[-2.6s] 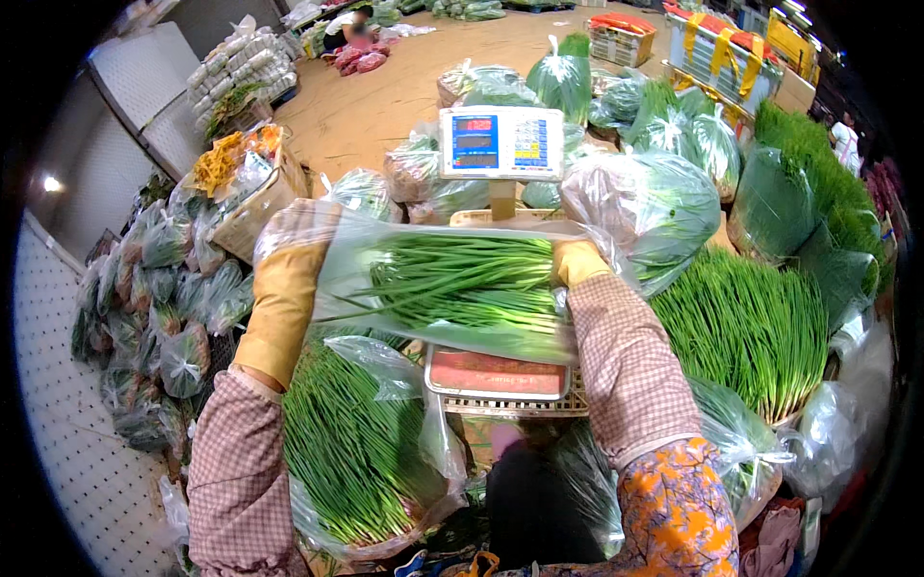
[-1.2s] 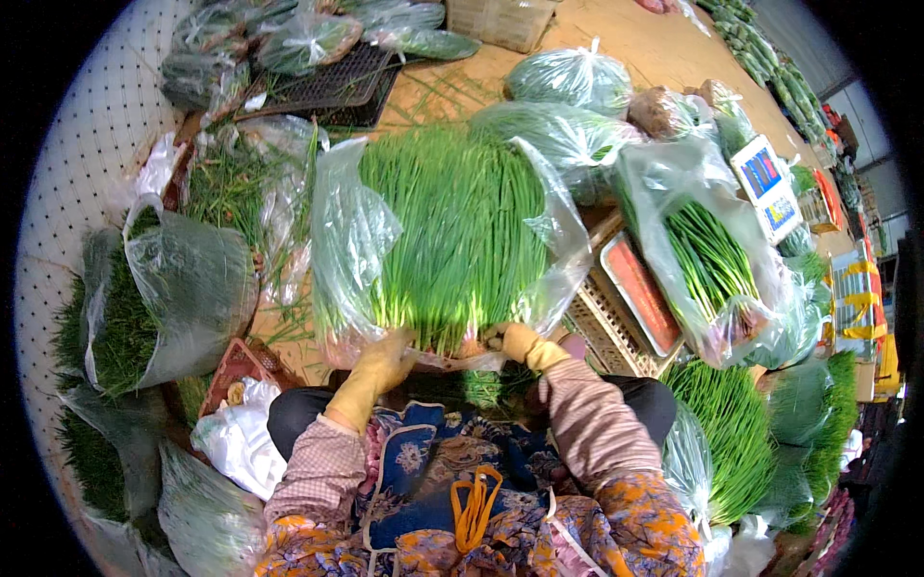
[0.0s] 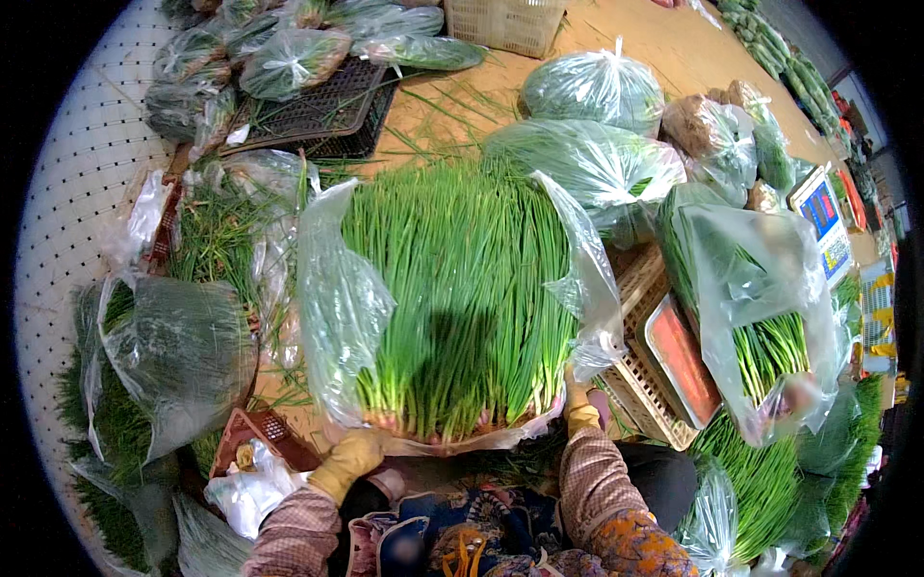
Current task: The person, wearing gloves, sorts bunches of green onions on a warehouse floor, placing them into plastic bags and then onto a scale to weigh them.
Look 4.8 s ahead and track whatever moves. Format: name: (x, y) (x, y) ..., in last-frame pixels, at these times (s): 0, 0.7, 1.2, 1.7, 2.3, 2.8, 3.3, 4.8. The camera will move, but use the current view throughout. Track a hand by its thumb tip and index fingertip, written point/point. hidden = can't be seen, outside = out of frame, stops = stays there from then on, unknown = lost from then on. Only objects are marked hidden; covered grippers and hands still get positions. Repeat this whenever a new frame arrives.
large open bag of green onions: (455, 310) (365, 288) (385, 292) (364, 300) stops
bunch of green onions: hidden hidden hidden hidden hidden hidden (482, 333) (457, 339)
left hand: (386, 446)/(388, 442) (327, 445)/(325, 419) (409, 483)/(402, 452) (447, 509)/(448, 478) (428, 496)/(426, 466) (413, 474)/(405, 440) (475, 421)/(474, 410) (476, 442)/(456, 423)
right hand: (563, 368)/(588, 377) (481, 345)/(487, 342) (550, 374)/(560, 361) (458, 412)/(470, 408) (408, 373)/(432, 365) (428, 402)/(432, 394) (493, 402)/(496, 420) (476, 425)/(476, 414)

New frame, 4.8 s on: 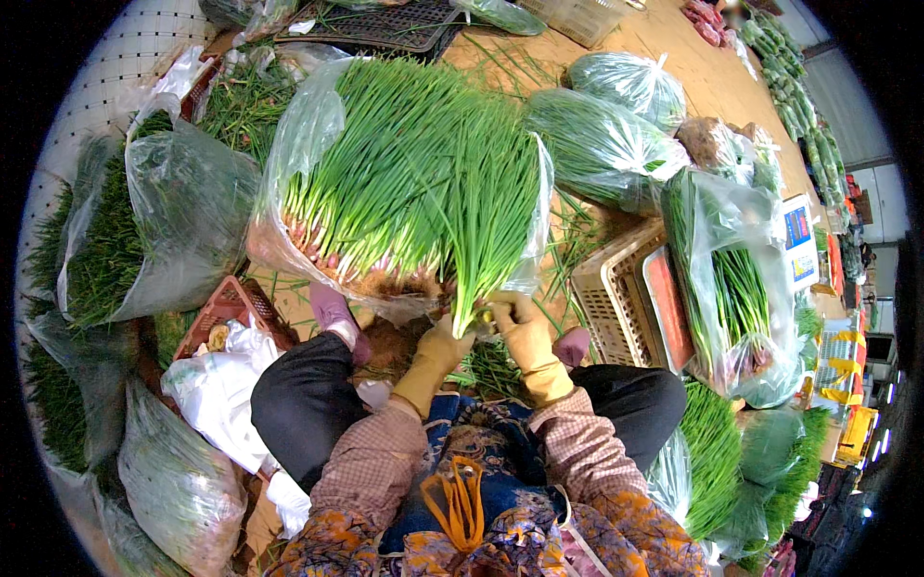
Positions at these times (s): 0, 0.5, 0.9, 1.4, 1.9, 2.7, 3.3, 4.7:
bunch of green onions: (476, 238) (491, 244) (491, 244) (477, 244) (479, 245) (472, 250) (474, 240) (390, 174)
left hand: (476, 339)/(456, 321) (452, 341)/(445, 317) (460, 339)/(448, 316) (454, 337)/(449, 330) (459, 349)/(456, 326) (455, 342)/(453, 324) (437, 332)/(441, 322) (394, 245)/(404, 250)
right hand: (491, 309)/(491, 300) (462, 300)/(470, 299) (449, 303)/(462, 302) (503, 377)/(510, 377) (476, 262)/(488, 273) (499, 258)/(503, 262) (491, 425)/(475, 417) (439, 306)/(452, 313)

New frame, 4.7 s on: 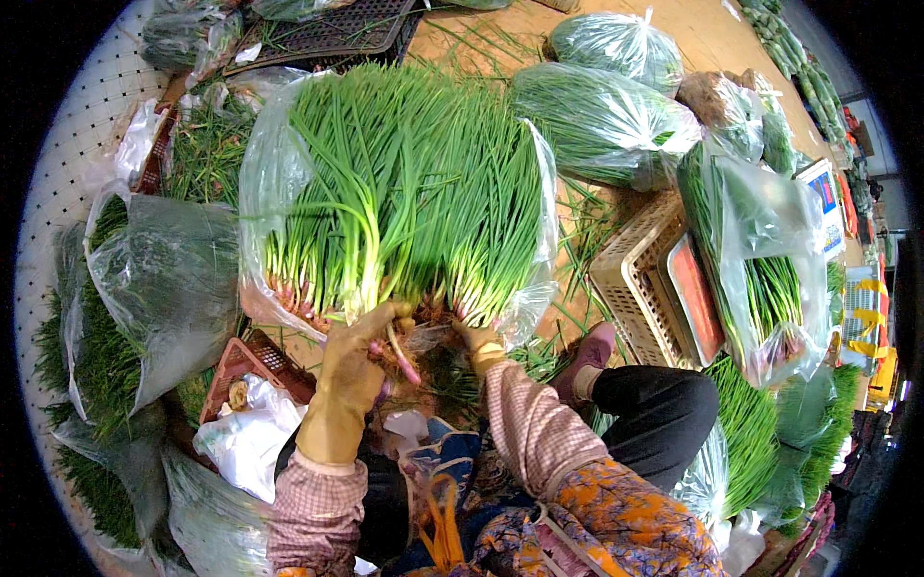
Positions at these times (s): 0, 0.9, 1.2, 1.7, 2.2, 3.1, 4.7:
bunch of green onions: (365, 224) (422, 241) (350, 225) (324, 229) (349, 226) (442, 293) (404, 315)
left hand: (387, 308)/(400, 307) (440, 340)/(442, 346) (353, 315)/(367, 319) (341, 316)/(365, 306) (373, 315)/(388, 325) (468, 406)/(479, 380) (475, 431)/(491, 419)
right hand: (455, 324)/(470, 327) (452, 329)/(454, 308) (496, 396)/(495, 378) (465, 295)/(495, 295) (525, 319)/(517, 320) (479, 410)/(493, 366) (470, 325)/(469, 308)

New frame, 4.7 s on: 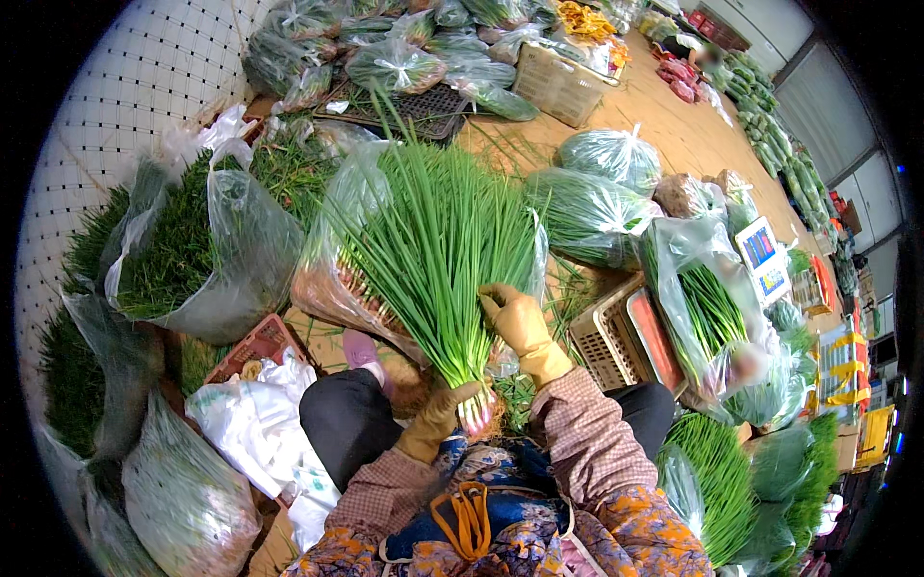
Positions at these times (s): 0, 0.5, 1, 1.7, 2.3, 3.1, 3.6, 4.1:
bunch of green onions: (443, 288) (440, 287) (445, 289) (469, 293) (457, 293) (454, 293) (458, 287) (470, 292)
left hand: (475, 385)/(487, 386) (468, 388)/(481, 402) (465, 383)/(474, 390) (473, 390)/(484, 396) (474, 396)/(482, 403) (472, 399)/(481, 395) (467, 393)/(482, 405) (468, 398)/(481, 406)
right hand: (484, 299)/(484, 294) (472, 290)/(484, 296) (477, 308)/(481, 313) (522, 330)/(520, 310) (503, 301)/(509, 306) (489, 303)/(507, 294) (479, 308)/(488, 314) (505, 355)/(492, 349)

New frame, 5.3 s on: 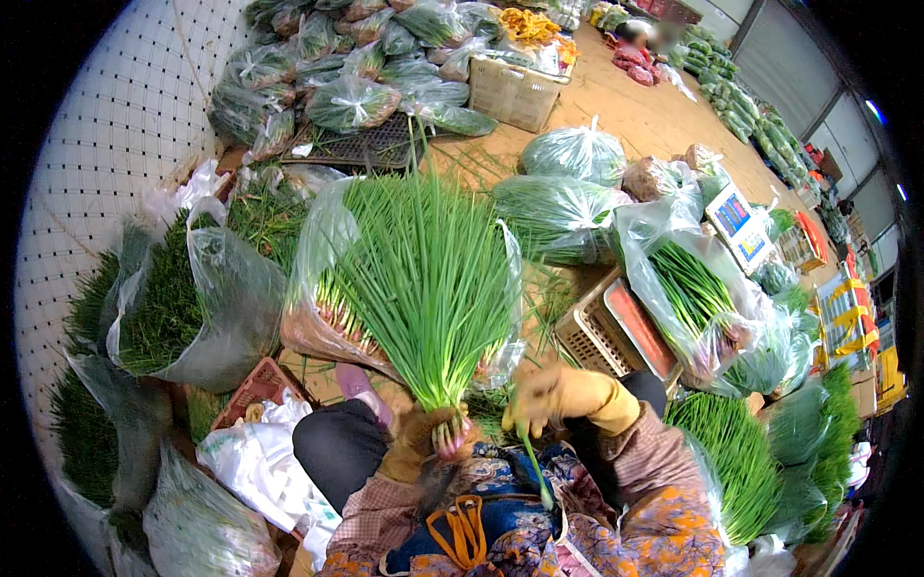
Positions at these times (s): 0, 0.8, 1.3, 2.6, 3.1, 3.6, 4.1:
bunch of green onions: (433, 310) (437, 351) (436, 348) (441, 350) (448, 352) (438, 356) (448, 373)
left hand: (448, 410)/(460, 416) (435, 463)/(452, 470) (440, 463)/(458, 473) (447, 464)/(463, 475) (452, 465)/(468, 477) (449, 468)/(466, 479) (452, 455)/(472, 468)
right hand: (527, 405)/(521, 408) (564, 267)/(559, 264) (604, 220)/(592, 195) (533, 228)/(513, 198) (534, 212)/(521, 199) (503, 241)/(474, 219) (471, 316)/(469, 314)

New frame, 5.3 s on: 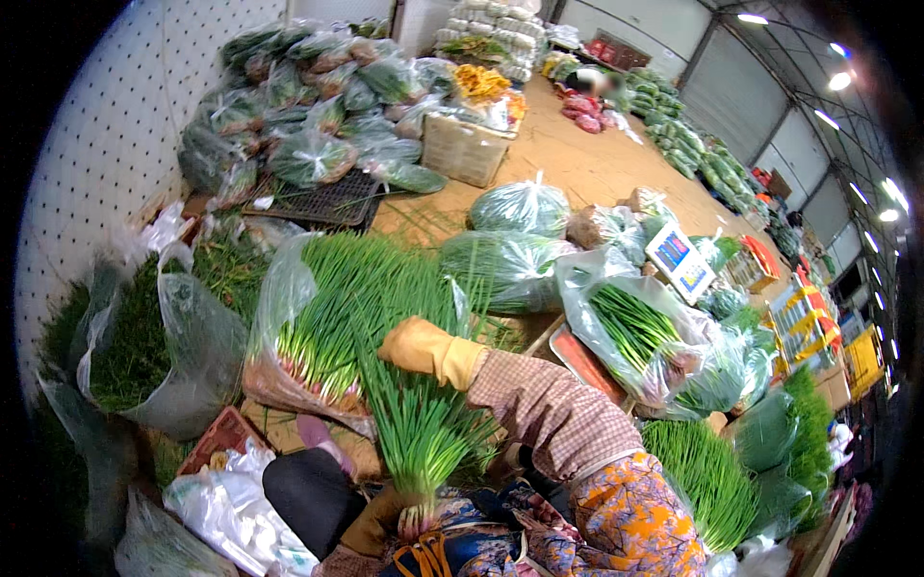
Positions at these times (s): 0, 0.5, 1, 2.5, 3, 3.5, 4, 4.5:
small clear bag of green onions: (630, 326) (630, 326) (630, 326) (654, 317) (639, 317) (636, 294) (636, 311) (662, 306)
bunch of green onions: (419, 426) (362, 384) (417, 378) (601, 290) (637, 317) (627, 298) (636, 314) (674, 306)
left hand: (415, 492)/(426, 500) (374, 455)/(400, 472) (451, 455)/(447, 450) (612, 259)/(626, 219) (603, 251)/(639, 228) (624, 222)/(655, 209) (624, 267)/(629, 255) (521, 324)/(521, 302)
right hand: (398, 353)/(392, 352) (467, 344)/(482, 298) (419, 437)/(414, 431) (631, 321)/(634, 292) (663, 358)/(663, 357) (673, 343)/(674, 330) (670, 348)/(676, 326) (642, 361)/(639, 347)

